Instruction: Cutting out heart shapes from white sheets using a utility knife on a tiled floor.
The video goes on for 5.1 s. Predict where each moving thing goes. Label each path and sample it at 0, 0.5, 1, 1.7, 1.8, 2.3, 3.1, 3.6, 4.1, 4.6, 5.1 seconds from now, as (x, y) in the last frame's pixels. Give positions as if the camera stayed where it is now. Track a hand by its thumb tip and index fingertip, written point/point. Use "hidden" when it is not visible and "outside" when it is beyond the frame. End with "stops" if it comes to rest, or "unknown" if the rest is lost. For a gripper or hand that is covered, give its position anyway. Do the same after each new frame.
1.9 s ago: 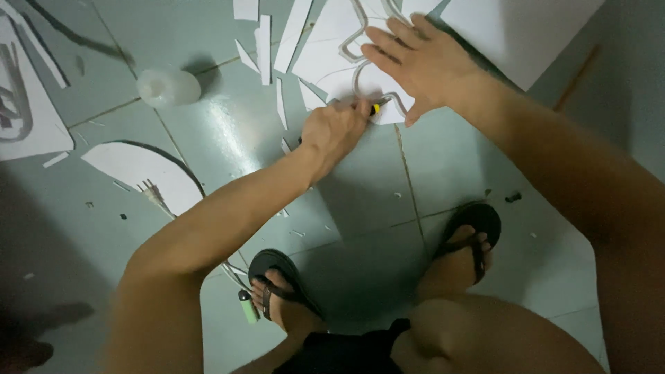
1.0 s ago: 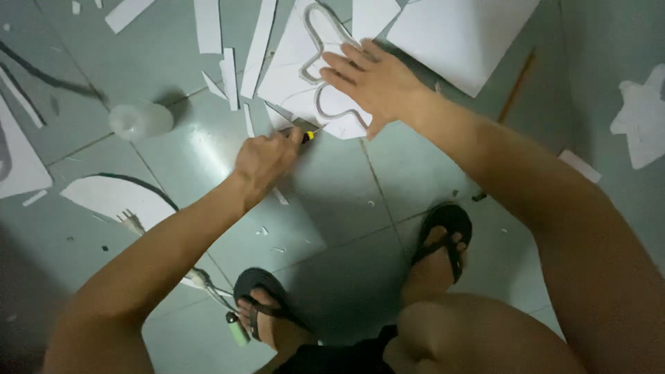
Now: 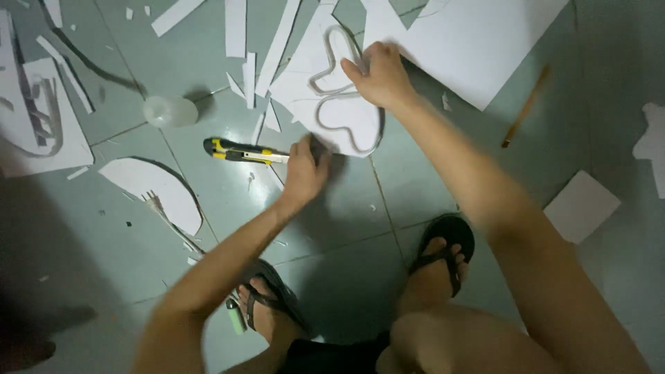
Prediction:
yellow and black utility knife: (244, 153) (244, 153) (244, 153) (244, 153) (244, 153) (235, 143) (291, 158) (374, 156) (372, 159) (372, 163) (359, 167)
white foam board with heart outlines: (332, 91) (369, 73) (395, 70) (512, 80) (503, 68) (409, 69) (362, 123) (356, 117) stops
small angular white foam offcut: hidden (365, 135) (360, 126) (344, 137) (350, 109) (312, 114) stops
left hand: (319, 153)/(309, 134) (361, 137)/(358, 125) (369, 133)/(356, 130) (339, 129)/(343, 120) (339, 122)/(344, 108) (280, 156)/(276, 139) (288, 167)/(294, 152) (365, 159)/(365, 151) (361, 165)/(362, 150) (366, 161)/(361, 153) (358, 170)/(360, 153)
right hand: (347, 63)/(368, 57) (428, 36)/(405, 47) (461, 32)/(418, 32) (533, 40)/(489, 22) (557, 24)/outside (461, 39)/(451, 46) (397, 132)/(384, 79) (411, 110)/(374, 72) (365, 132)/(368, 75) (359, 151)/(361, 72) (363, 152)/(361, 77)

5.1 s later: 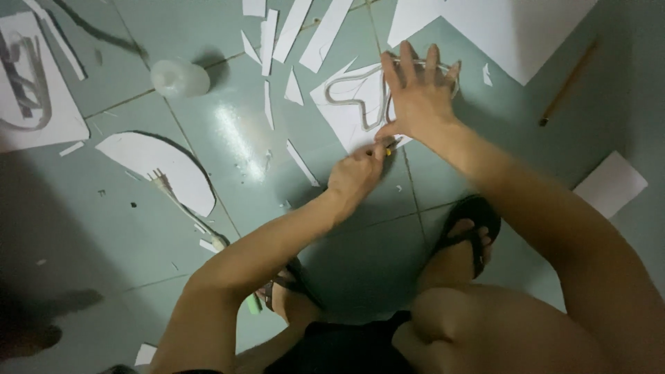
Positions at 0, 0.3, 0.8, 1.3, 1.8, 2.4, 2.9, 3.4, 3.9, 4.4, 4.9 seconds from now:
yellow and black utility knife: (384, 152) (383, 152) (337, 173) (326, 164) (298, 146) (298, 146) (318, 138) (341, 116) (382, 85) (365, 101) (367, 91)
white foam board with heart outlines: (377, 102) (377, 102) (383, 107) (380, 113) (433, 53) (483, 60) (508, 33) (506, 27) (484, 73) (460, 83) (453, 79)
long jagged white foam offcut: hidden hidden hidden hidden (390, 104) (353, 54) (301, 28) stops
thin white foam strip: (301, 163) (301, 163) (301, 163) (301, 163) (301, 163) (301, 163) (301, 163) (374, 139) (388, 126) stops
left hand: (376, 155)/(380, 137) (372, 155)/(371, 147) (327, 178)/(326, 171) (328, 172)/(320, 147) (400, 131)/(387, 107) (359, 57)/(369, 42) (320, 108)/(299, 87) (352, 125)/(338, 108) (402, 91)/(383, 79) (362, 110)/(354, 102) (355, 111)/(357, 98)
right hand: (383, 136)/(385, 53) (392, 131)/(383, 56) (397, 135)/(386, 57) (396, 136)/(396, 56) (428, 102)/(495, 25) (504, 75)/(500, 37) (511, 63)/(517, 33) (502, 54)/(504, 31) (461, 120)/(468, 118) (389, 117)/(392, 72) (379, 98)/(383, 65)

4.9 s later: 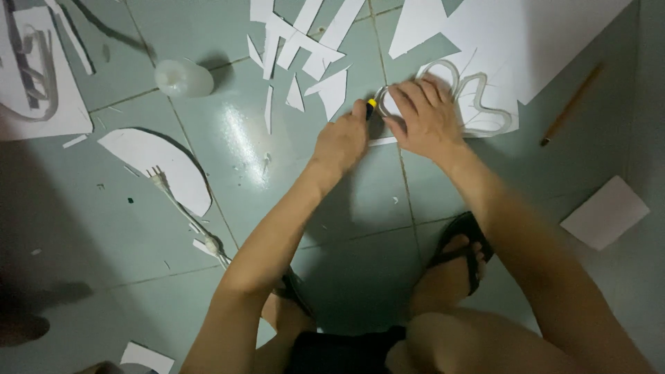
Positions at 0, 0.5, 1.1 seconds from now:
yellow and black utility knife: (369, 109) (371, 105) (352, 146)
left hand: (356, 126)/(359, 113) (360, 125)/(361, 111) (349, 159)/(344, 146)

